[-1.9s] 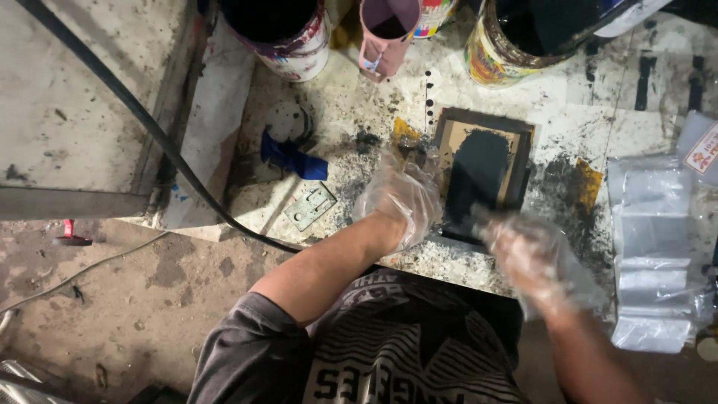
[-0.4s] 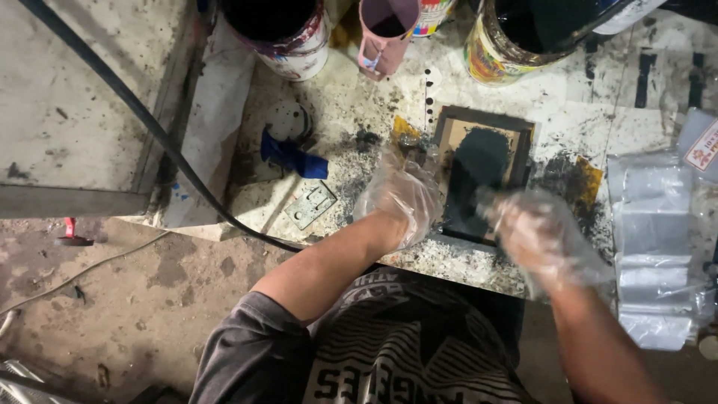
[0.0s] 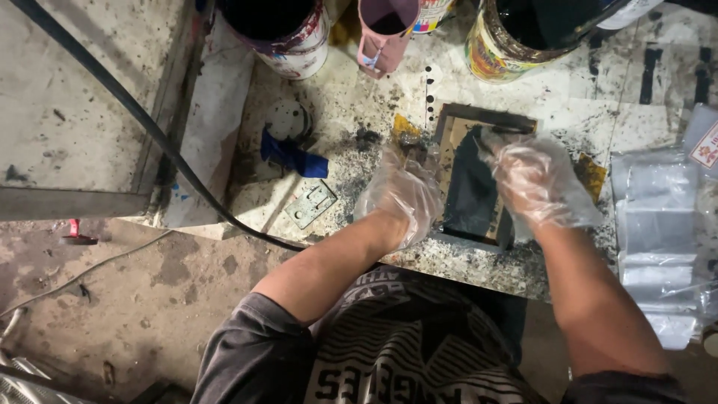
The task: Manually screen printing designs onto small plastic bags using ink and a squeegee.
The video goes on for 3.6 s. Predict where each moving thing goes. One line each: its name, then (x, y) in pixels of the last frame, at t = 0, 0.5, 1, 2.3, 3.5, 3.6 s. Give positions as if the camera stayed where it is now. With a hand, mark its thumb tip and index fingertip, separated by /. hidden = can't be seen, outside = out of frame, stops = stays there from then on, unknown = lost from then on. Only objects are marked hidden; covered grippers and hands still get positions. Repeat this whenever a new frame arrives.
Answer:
small slotted metal squeegee: (491, 141) (480, 224) (483, 225) (479, 234) (470, 233) (466, 237)
left hand: (375, 161)/(396, 165) (382, 156)/(406, 163) (383, 151)/(402, 163) (385, 147)/(411, 168) (378, 149)/(402, 161) (384, 146)/(409, 166)
right hand: (582, 223)/(531, 150) (601, 305)/(520, 222) (587, 289)/(506, 222) (590, 310)/(508, 235) (484, 236)/(479, 226) (543, 286)/(501, 246)

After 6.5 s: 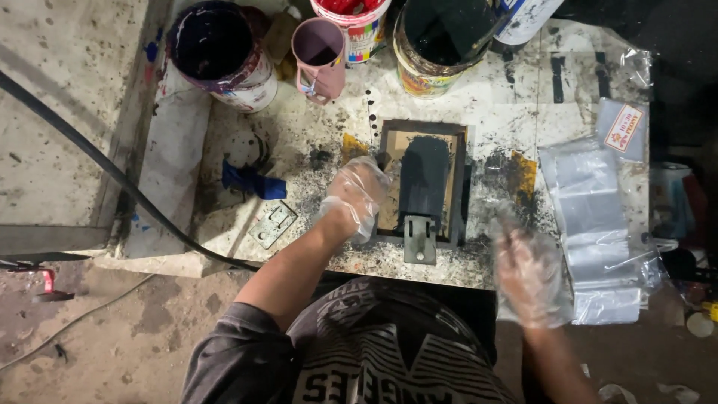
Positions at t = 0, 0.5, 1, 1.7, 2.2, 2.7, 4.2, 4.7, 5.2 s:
wooden screen printing frame: (423, 184) (423, 183) (422, 184) (416, 183) (364, 169) (367, 177) (366, 183) (362, 184) (371, 172)
small slotted metal squeegee: (420, 239) (420, 239) (420, 239) (420, 239) (420, 239) (420, 239) (420, 239) (420, 239) (318, 223)
left hand: (371, 167)/(375, 164) (375, 187)/(368, 199) (357, 171)/(349, 170) (359, 152)/(346, 155) (313, 163)/(305, 178) (310, 170)/(309, 176) (312, 179)/(302, 181) (276, 182)/(281, 159) (303, 208)/(313, 193)
right hand: (544, 281)/(515, 233) (554, 254)/(511, 226) (563, 276)/(503, 226) (569, 270)/(509, 226) (536, 241)/(503, 224) (548, 249)/(503, 225) (551, 274)/(510, 218) (428, 224)/(430, 207) (387, 252)/(350, 219)

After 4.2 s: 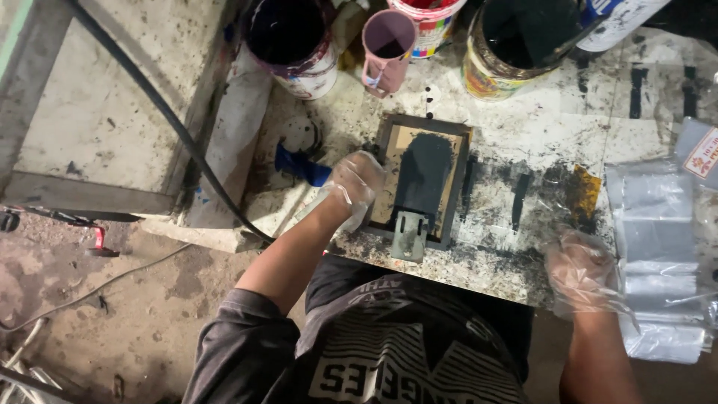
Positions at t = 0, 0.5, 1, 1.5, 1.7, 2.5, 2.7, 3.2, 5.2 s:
wooden screen printing frame: (418, 182) (418, 182) (425, 171) (415, 167) (420, 167) (429, 173) (415, 176) (420, 179) (426, 178)
small slotted metal squeegee: (409, 236) (409, 236) (387, 219) (386, 207) (394, 209) (396, 207) (425, 189) (420, 136) (396, 199)
left hand: (365, 172)/(354, 172) (331, 171)/(341, 148) (351, 199)/(361, 185) (346, 159)/(350, 161) (347, 159)/(350, 161) (366, 189)/(355, 183) (353, 162)/(349, 169) (361, 163)/(373, 163) (356, 191)/(359, 179)
right hand: (613, 301)/(572, 236) (485, 232)/(492, 215) (450, 256)/(416, 218) (444, 224)/(410, 191) (436, 205)/(422, 187) (427, 191)/(399, 173) (463, 177)/(429, 163) (456, 143)/(416, 129) (472, 255)/(420, 202)

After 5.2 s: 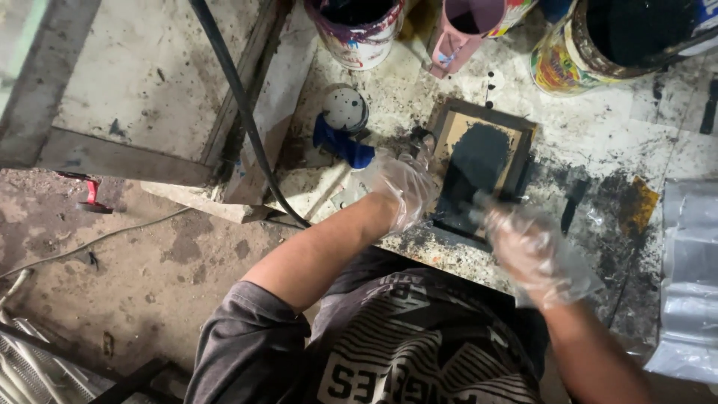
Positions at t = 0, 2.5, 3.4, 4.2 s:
small slotted metal squeegee: (485, 208) (481, 206) (474, 176) (474, 187)
left hand: (396, 179)/(402, 167) (375, 158)/(406, 150) (401, 185)/(383, 178) (382, 180)/(394, 165)
right hand: (576, 283)/(522, 217) (542, 270)/(514, 218) (454, 165)/(482, 173) (468, 172)/(490, 186)

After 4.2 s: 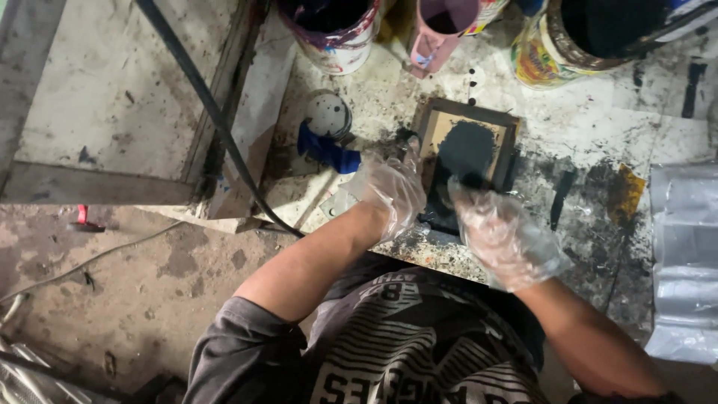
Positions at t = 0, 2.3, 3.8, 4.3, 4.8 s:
small slotted metal squeegee: (460, 192) (476, 161) (476, 138) (453, 208) (463, 204)
left hand: (371, 186)/(382, 170) (367, 154)/(412, 152) (367, 158)/(390, 163) (392, 180)/(383, 173) (378, 167)/(402, 161)
right hand: (454, 176)/(475, 192) (497, 172)/(489, 171) (496, 135)/(500, 135) (456, 207)/(457, 207) (447, 190)/(491, 214)

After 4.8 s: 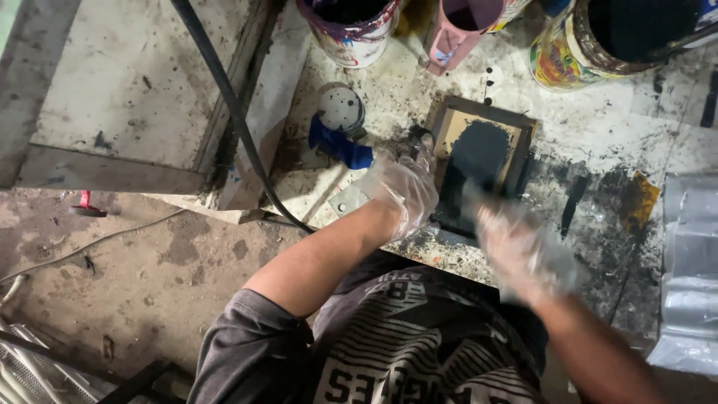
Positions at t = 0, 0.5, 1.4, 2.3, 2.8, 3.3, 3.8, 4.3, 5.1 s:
wooden screen printing frame: (477, 172) (478, 169) (474, 170) (477, 166) (471, 167) (471, 164) (463, 167) (481, 175) (487, 179)
small slotted metal squeegee: (476, 201) (474, 176) (489, 127) (458, 229) (472, 232) (463, 227) (478, 242) stops
left hand: (387, 160)/(412, 155) (376, 163)/(408, 156) (370, 157)/(416, 152) (409, 178)/(439, 172) (418, 173)/(416, 174) (399, 171)/(391, 169) (395, 164)/(390, 166) (417, 163)/(398, 159) (413, 145)/(399, 143)
right hand: (458, 187)/(506, 212) (492, 175)/(476, 175) (527, 140)/(494, 127) (444, 228)/(451, 216) (445, 213)/(474, 235) (449, 254)/(446, 238) (534, 277)/(536, 269) (615, 273)/(609, 264) (663, 333)/(623, 267)

